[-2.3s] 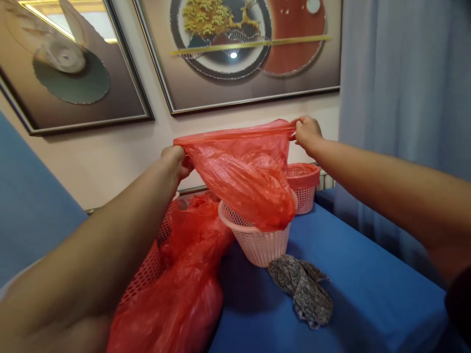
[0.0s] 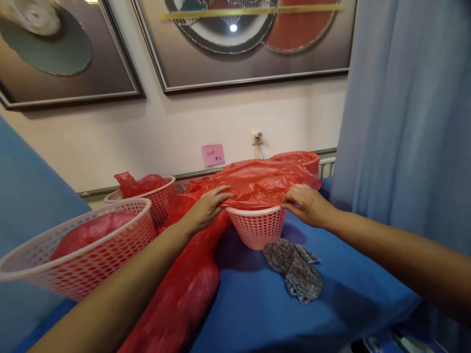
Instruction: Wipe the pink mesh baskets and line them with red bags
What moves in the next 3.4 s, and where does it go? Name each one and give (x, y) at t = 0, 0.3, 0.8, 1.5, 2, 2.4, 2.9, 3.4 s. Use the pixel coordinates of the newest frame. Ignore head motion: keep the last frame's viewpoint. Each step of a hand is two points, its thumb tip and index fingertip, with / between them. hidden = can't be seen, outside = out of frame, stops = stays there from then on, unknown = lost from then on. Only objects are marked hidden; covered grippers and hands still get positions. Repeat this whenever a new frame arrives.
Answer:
red plastic liner bag: (258, 183) (261, 186) (262, 186) (264, 184) (266, 183) (268, 184) (270, 180) (268, 185)
left hand: (225, 203)/(234, 194) (221, 216)/(234, 205) (233, 216)/(246, 200) (243, 215)/(247, 199) (243, 218)/(248, 206) (248, 218)/(255, 204) (258, 217)/(260, 198) (232, 205)/(238, 189)
right hand: (282, 203)/(285, 206) (283, 208)/(284, 212) (275, 215)/(271, 205) (276, 211)/(272, 202) (278, 225)/(273, 219) (281, 210)/(276, 210) (270, 219)/(263, 207) (293, 207)/(287, 208)

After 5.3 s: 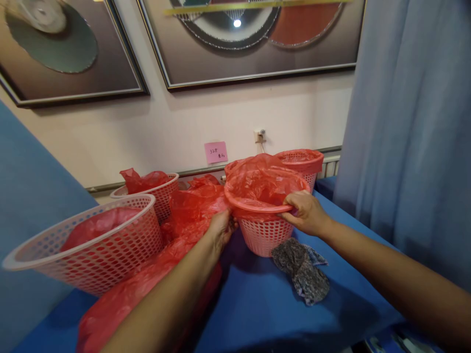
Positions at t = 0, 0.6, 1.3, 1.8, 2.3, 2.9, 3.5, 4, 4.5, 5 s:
red plastic liner bag: (263, 187) (261, 184) (262, 187) (260, 192) (261, 193) (265, 191) (261, 193) (260, 195) (256, 200) (255, 199)
pink mesh basket: (266, 224) (265, 223) (263, 223) (262, 224) (265, 224) (262, 221) (261, 223) (262, 226) (258, 229) (255, 228)
left hand: (237, 206)/(233, 207) (235, 204)/(244, 203) (231, 194)/(221, 183) (221, 200)/(218, 196) (235, 208)/(241, 207) (238, 199)/(230, 198) (224, 206)/(222, 212) (233, 225)/(232, 222) (224, 218)/(226, 208) (225, 226)/(218, 222)
right hand: (282, 211)/(288, 212) (287, 208)/(282, 197) (260, 211)/(267, 214) (270, 212)/(275, 214) (290, 209)/(281, 201) (258, 214)/(260, 214) (262, 218)/(265, 217) (267, 213)/(268, 213) (278, 217)/(267, 208) (262, 225)/(267, 228)

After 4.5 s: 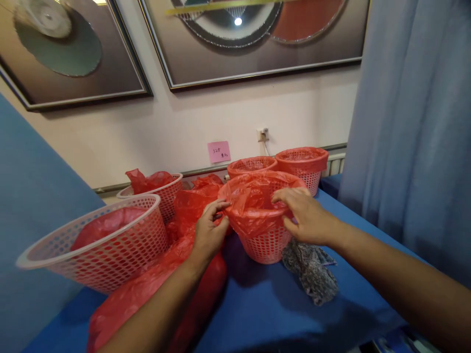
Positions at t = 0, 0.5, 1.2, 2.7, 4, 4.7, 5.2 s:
red plastic liner bag: (261, 198) (260, 198) (265, 196) (263, 193) (248, 195) stops
pink mesh basket: (264, 227) (261, 227) (264, 226) (261, 224) (254, 223) stops
left hand: (229, 217)/(231, 207) (230, 225)/(222, 221) (234, 192)/(237, 192) unknown
right hand: (284, 216)/(272, 206) (268, 223)/(272, 226) (271, 220)/(274, 223) (276, 218)/(279, 218) (289, 193)/(290, 177) (283, 196)/(288, 194) (282, 197)/(284, 197)

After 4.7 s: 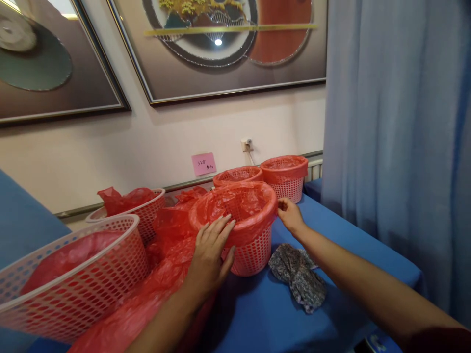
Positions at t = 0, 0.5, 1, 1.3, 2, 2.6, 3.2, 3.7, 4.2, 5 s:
red plastic liner bag: (235, 208) (236, 207) (236, 208) (237, 207) (312, 160) (328, 179) (316, 184) stops
pink mesh basket: (243, 237) (243, 237) (243, 237) (242, 234) (306, 184) (326, 201) (323, 207) stops
pale pink mesh basket: (75, 280) (75, 280) (75, 280) (75, 280) (75, 280) (75, 280) (75, 280) (75, 280) (75, 280) (86, 282)
left hand: (230, 244)/(235, 222) (229, 245)/(236, 223) (228, 246)/(235, 223) (220, 259)/(215, 233) (266, 281)/(274, 268) (263, 285)/(270, 278) (264, 295)/(272, 285) (266, 308)/(267, 287) (166, 314)/(162, 291) (91, 279)/(76, 268)
right hand: (271, 206)/(276, 204) (270, 208)/(272, 207) (276, 210)/(275, 195) (257, 231)/(251, 224) (342, 186)/(344, 187) (339, 192)/(348, 195) (329, 209)/(324, 191) (266, 268)/(263, 267) stops

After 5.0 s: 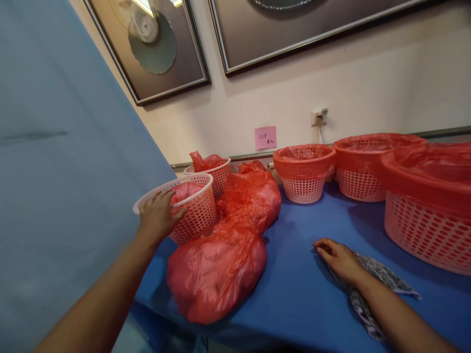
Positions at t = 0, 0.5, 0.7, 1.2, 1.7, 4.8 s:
pale pink mesh basket: (183, 207) (168, 213) (152, 204) (227, 141) (374, 235) hidden
small filled red bag: (185, 194) (168, 194) (151, 188) (225, 137) (316, 209) (187, 214)
left hand: (184, 205)/(177, 195) (170, 204)/(157, 212) (159, 197)/(139, 208) (206, 205)/(197, 205) (303, 258)/(295, 258) unknown
right hand: (317, 248)/(313, 249) (316, 248)/(312, 248) (317, 248)/(312, 248) (340, 234)/(338, 224) (383, 269)/(368, 235) unknown

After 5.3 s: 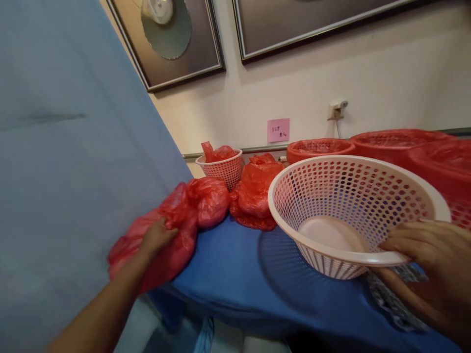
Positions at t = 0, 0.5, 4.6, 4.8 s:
pale pink mesh basket: (353, 216) (364, 210) (338, 214) (332, 211)
large filled red bag: (155, 245) hidden (162, 256) (162, 256)
filled red plastic bag: (255, 193) (255, 193) hidden (165, 206)
right hand: (373, 258)/(381, 249) (389, 240)/(401, 237) (351, 241)/(355, 239) (342, 226)/(347, 225)

